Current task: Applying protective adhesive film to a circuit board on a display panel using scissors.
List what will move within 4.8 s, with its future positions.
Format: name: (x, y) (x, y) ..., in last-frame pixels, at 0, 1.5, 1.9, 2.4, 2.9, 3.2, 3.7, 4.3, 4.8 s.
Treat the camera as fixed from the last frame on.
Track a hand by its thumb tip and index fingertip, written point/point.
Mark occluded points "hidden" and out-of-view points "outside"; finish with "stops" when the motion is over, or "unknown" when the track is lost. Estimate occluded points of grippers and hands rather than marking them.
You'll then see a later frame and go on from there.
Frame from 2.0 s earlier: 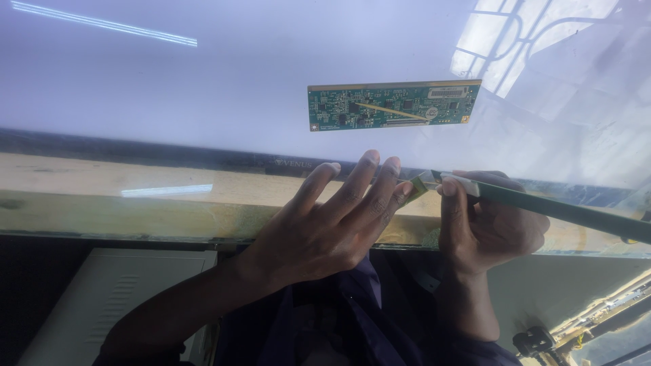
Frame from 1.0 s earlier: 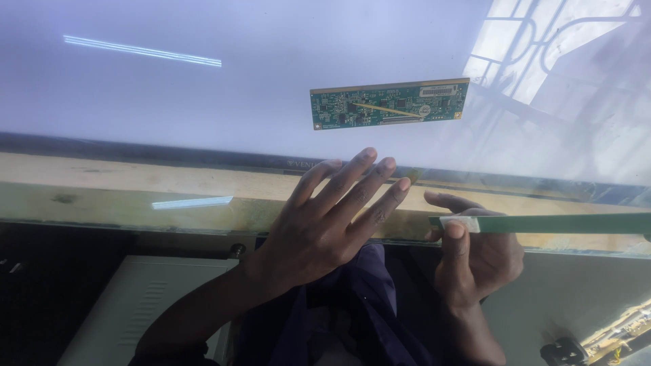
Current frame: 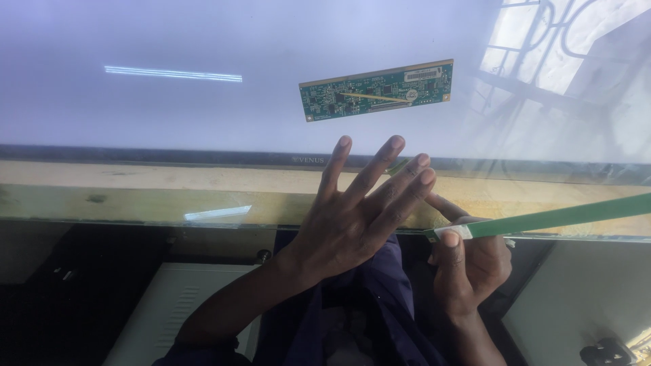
long narrow green circuit strip: (554, 218) (512, 209) (511, 209) (513, 213) (507, 219) stops
left hand: (408, 196)/(424, 177) (385, 196)/(404, 174) stops
right hand: (451, 232)/(442, 232) (430, 184)/(434, 189) (432, 183)/(437, 188) (437, 185)/(442, 189) (428, 185)/(438, 187) stops

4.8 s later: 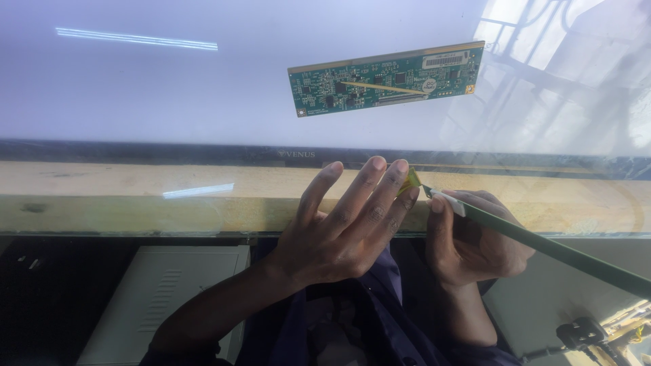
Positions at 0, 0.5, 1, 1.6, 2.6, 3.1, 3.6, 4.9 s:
long narrow green circuit strip: (544, 246) (544, 241) (552, 238) (603, 156) (580, 48) (561, 94) (566, 89) (566, 89)
small yellow-green flexible film: (409, 180) (409, 180) (408, 181) (383, 203) (314, 272) outside hidden hidden
left hand: (395, 210)/(417, 182) (396, 210)/(417, 181) (398, 210)/(417, 184) (376, 219)/(405, 221) (303, 253)/(329, 268) outside unknown
right hand: (443, 191)/(448, 194) (443, 190)/(450, 192) (461, 186)/(457, 190) (481, 202)/(469, 201) (489, 193)/(480, 183) (552, 271)/(560, 251) unknown

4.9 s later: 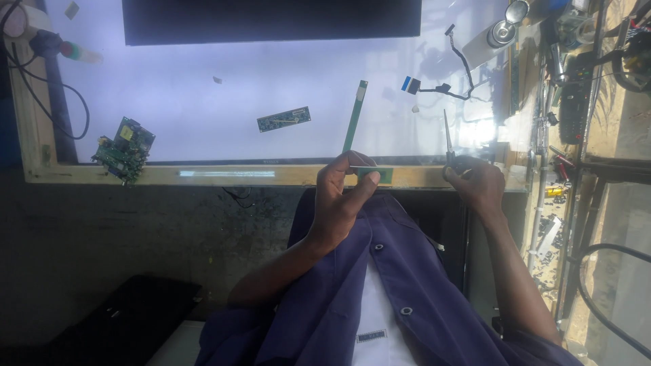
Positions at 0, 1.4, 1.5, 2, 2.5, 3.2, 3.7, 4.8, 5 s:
small yellow-green flexible film: (373, 175) (311, 182) (311, 182) (313, 181) (301, 173) (263, 187) (285, 190) stops
scissors with black and yellow handles: (451, 155) (362, 189) (362, 188) (364, 190) (383, 184) (370, 191) (361, 200) (366, 197) (393, 176)
left hand: (380, 175)/(374, 170) (311, 185)/(311, 183) (311, 185)/(312, 183) (314, 184)/(312, 182) (303, 177)/(301, 172) (282, 182)/(288, 175) (285, 191)/(282, 159) stops
right hand: (448, 166)/(455, 173) (325, 238)/(324, 204) (325, 237)/(324, 204) (322, 235)/(324, 209) (339, 224)/(340, 195) (329, 245)/(323, 209) (323, 252)/(317, 219) (325, 247)/(322, 219) (357, 204)/(362, 182)

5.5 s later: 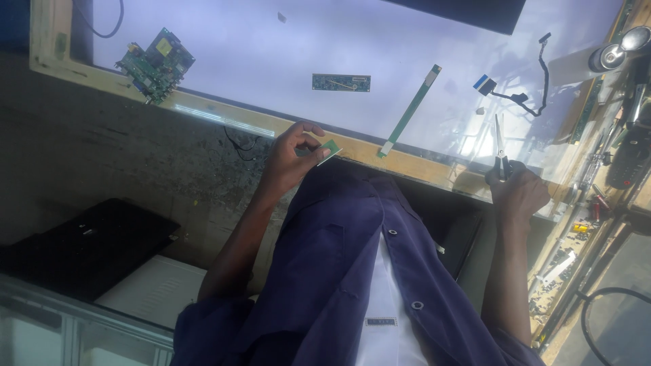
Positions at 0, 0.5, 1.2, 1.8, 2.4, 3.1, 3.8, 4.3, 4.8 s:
long narrow green circuit strip: (410, 111) (410, 111) (410, 111) (410, 111) (500, 116) (520, 139) stops
small yellow-green flexible film: (325, 151) (291, 153) (227, 87) (266, 108) (309, 117) (425, 146) (496, 162) stops
small rectangular green circuit board: (341, 82) (341, 82) (339, 92) (391, 104) (506, 123) (509, 141) stops
scissors with black and yellow handles: (501, 156) (531, 150) stops
large green mainboard with yellow transformer: (156, 66) (156, 66) (156, 66) (156, 66) (156, 66) (156, 66) (156, 66) (156, 66) (122, 44)
left hand: (327, 150)/(323, 140) (284, 154)/(279, 145) (219, 88)/(218, 86) (260, 106)/(259, 111) (307, 114)/(309, 118) (426, 153)/(422, 154) (401, 146)/(415, 142) (203, 93)/(169, 80) (157, 56)/(97, 29)
right hand: (497, 166)/(504, 173) (422, 129)/(427, 113) (345, 102)/(349, 91) (392, 112)/(396, 116) (499, 133)/(504, 136) (475, 155)/(472, 154) (499, 171)/(498, 175) (489, 182)/(497, 177) (321, 97)/(333, 85)

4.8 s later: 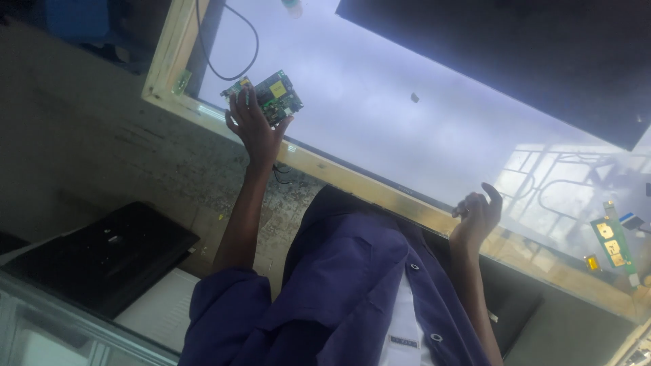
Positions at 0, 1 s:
left hand: (294, 115)/(251, 87) (415, 68)/(419, 34)
right hand: (472, 196)/(483, 185) (530, 120)/(547, 102)

